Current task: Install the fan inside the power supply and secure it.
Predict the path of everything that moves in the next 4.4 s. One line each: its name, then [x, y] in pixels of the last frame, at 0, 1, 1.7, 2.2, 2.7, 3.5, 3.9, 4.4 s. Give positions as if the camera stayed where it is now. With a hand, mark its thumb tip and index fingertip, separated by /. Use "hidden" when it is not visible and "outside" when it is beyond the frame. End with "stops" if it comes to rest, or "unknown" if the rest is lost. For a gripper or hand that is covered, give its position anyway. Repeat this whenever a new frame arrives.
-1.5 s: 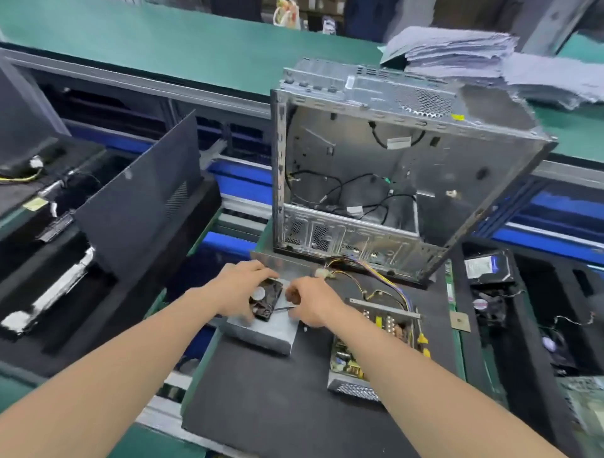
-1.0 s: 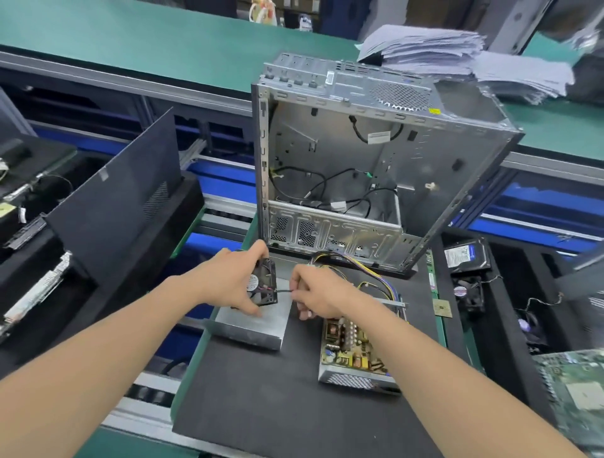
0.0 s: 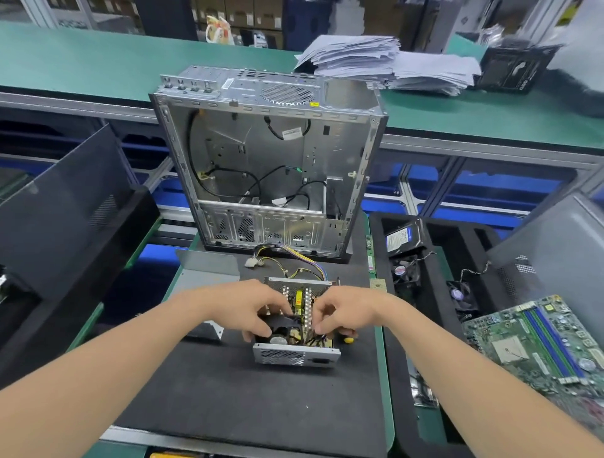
left hand: [268, 329]/[289, 317] [268, 346]/[269, 333] [325, 327]/[323, 323] [329, 331]/[328, 326] [327, 324]/[328, 321] [322, 329]/[323, 323] [326, 327]/[327, 322] [327, 330]/[334, 324]
right hand: [320, 329]/[323, 331] [307, 342]/[314, 341] [332, 325]/[332, 325] [339, 342]/[338, 335] [336, 338]/[334, 329] [333, 332]/[328, 317] [334, 338]/[330, 319] [336, 339]/[334, 312]

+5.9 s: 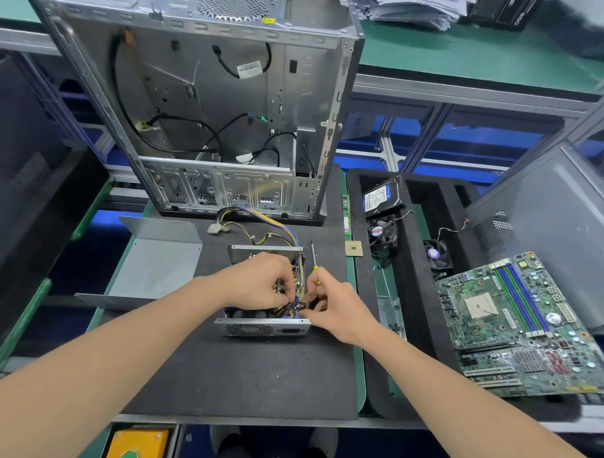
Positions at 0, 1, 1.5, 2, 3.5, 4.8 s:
right hand: [305, 314]/[312, 294] [299, 317]/[304, 297] [304, 316]/[303, 309] [302, 314]/[305, 310] stops

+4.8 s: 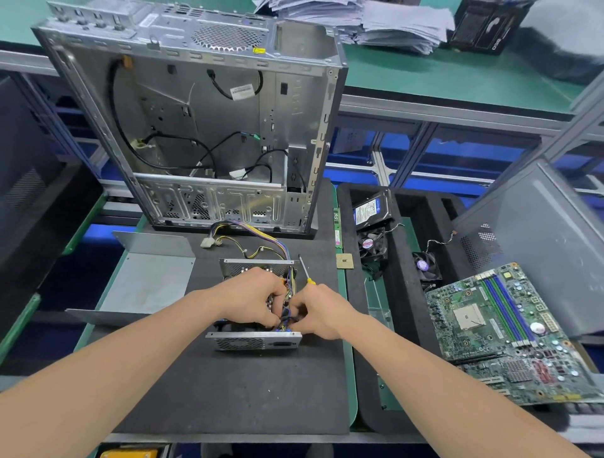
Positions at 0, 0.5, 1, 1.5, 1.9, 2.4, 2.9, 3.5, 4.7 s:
grey metal power supply unit: [257, 318] [257, 318] [257, 318] [257, 318] [263, 300] [260, 293] [234, 285] [247, 343] [251, 288]
yellow and black screwdriver: [311, 280] [311, 280] [311, 280] [311, 280] [319, 288] [328, 263] [315, 301] [316, 296] [316, 296]
left hand: [274, 322]/[272, 318] [274, 320]/[273, 317] [274, 320]/[273, 317] [287, 319]/[276, 310] [265, 344]/[268, 319] [270, 278]/[263, 272] [246, 259]/[239, 264] [245, 357]/[256, 319] [264, 257]/[253, 267]
right hand: [292, 326]/[301, 323] [293, 327]/[297, 321] [304, 320]/[292, 321] [306, 327]/[297, 319] [317, 299]/[325, 280] [330, 271]/[324, 269] [311, 295]/[316, 290] [263, 257]/[268, 276] [282, 254]/[276, 261]

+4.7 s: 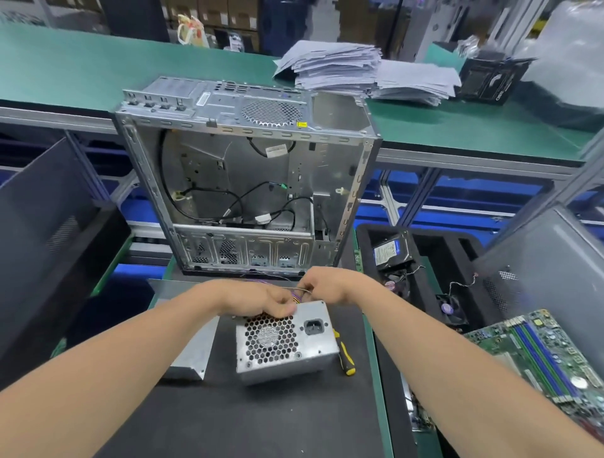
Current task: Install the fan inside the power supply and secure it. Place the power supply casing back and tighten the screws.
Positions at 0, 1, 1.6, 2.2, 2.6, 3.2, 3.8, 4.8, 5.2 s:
left hand: [297, 308]/[286, 317] [382, 287]/[380, 294] [400, 352]/[401, 351] [395, 357]/[388, 347] [392, 358]/[385, 347] [393, 358]/[387, 347] [391, 359]/[388, 348] [396, 354]/[401, 343] [382, 314]/[380, 308]
right hand: [310, 301]/[305, 308] [382, 298]/[376, 301] [440, 365]/[432, 361] [421, 385]/[411, 380] [424, 454]/[418, 457] [420, 454]/[432, 445] [422, 448]/[415, 440] [415, 359]/[423, 346] [377, 310]/[396, 300]

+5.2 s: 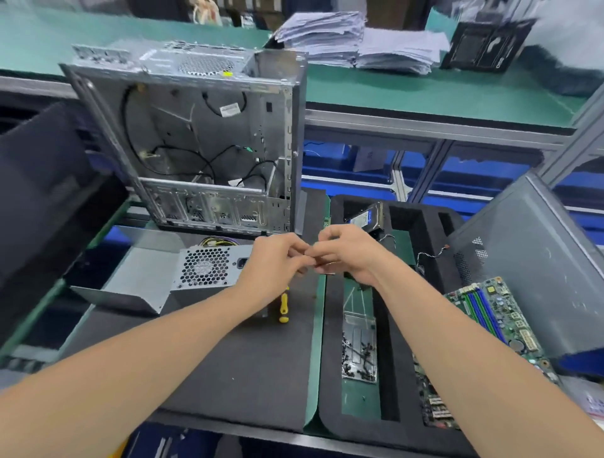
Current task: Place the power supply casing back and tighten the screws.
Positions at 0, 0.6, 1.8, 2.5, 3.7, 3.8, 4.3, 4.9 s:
yellow and black screwdriver: [284, 304] [282, 296] [241, 184] [246, 183] [253, 186] [254, 185] [250, 187] [257, 189]
left hand: [311, 262]/[310, 256] [224, 224]/[227, 219] [223, 222]/[225, 216] [227, 226]/[226, 220] [215, 214]/[229, 213] [218, 218]/[227, 213] [224, 229]/[224, 222] [228, 245]/[226, 252]
right hand: [307, 257]/[323, 248] [271, 307]/[289, 290] [253, 176]/[245, 185] [254, 176]/[252, 186] [258, 178]/[265, 188] [260, 176]/[266, 188] [257, 180]/[260, 188] [261, 180]/[267, 192]

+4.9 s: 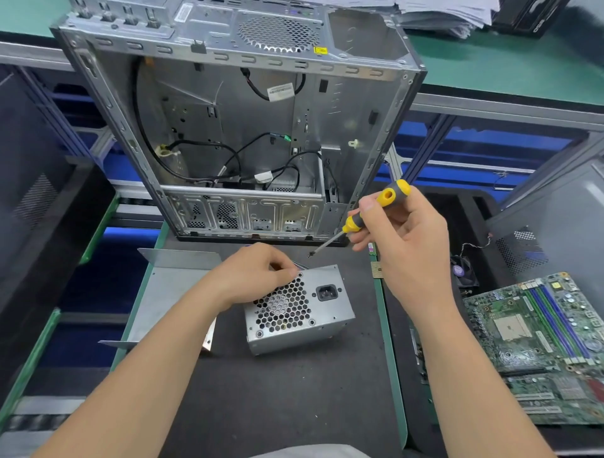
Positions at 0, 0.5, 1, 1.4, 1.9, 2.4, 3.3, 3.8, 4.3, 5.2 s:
yellow and black screwdriver: [365, 214] [346, 224] [347, 223] [346, 223] [339, 225] [341, 225] [330, 227] [319, 222] [314, 224] [320, 230]
small dark screw: [312, 253] [307, 266] [309, 264] [309, 263] [304, 268] [305, 267] [300, 270] stops
left hand: [296, 269]/[297, 279] [288, 278]/[288, 282] [291, 268]/[290, 294] [274, 283]/[284, 296] [269, 288]/[281, 294] [294, 267]/[274, 284] [294, 266]/[285, 285] [295, 267]/[287, 284] [296, 268]/[294, 279] [295, 270]/[296, 283]
right hand: [368, 201]/[371, 215] [342, 214]/[350, 226] [345, 214]/[353, 224] [344, 214]/[352, 225] [335, 216]/[346, 226] [337, 215]/[346, 226] [323, 221]/[332, 231] [302, 226]/[316, 207] [292, 218]/[313, 218] [287, 219]/[313, 223]

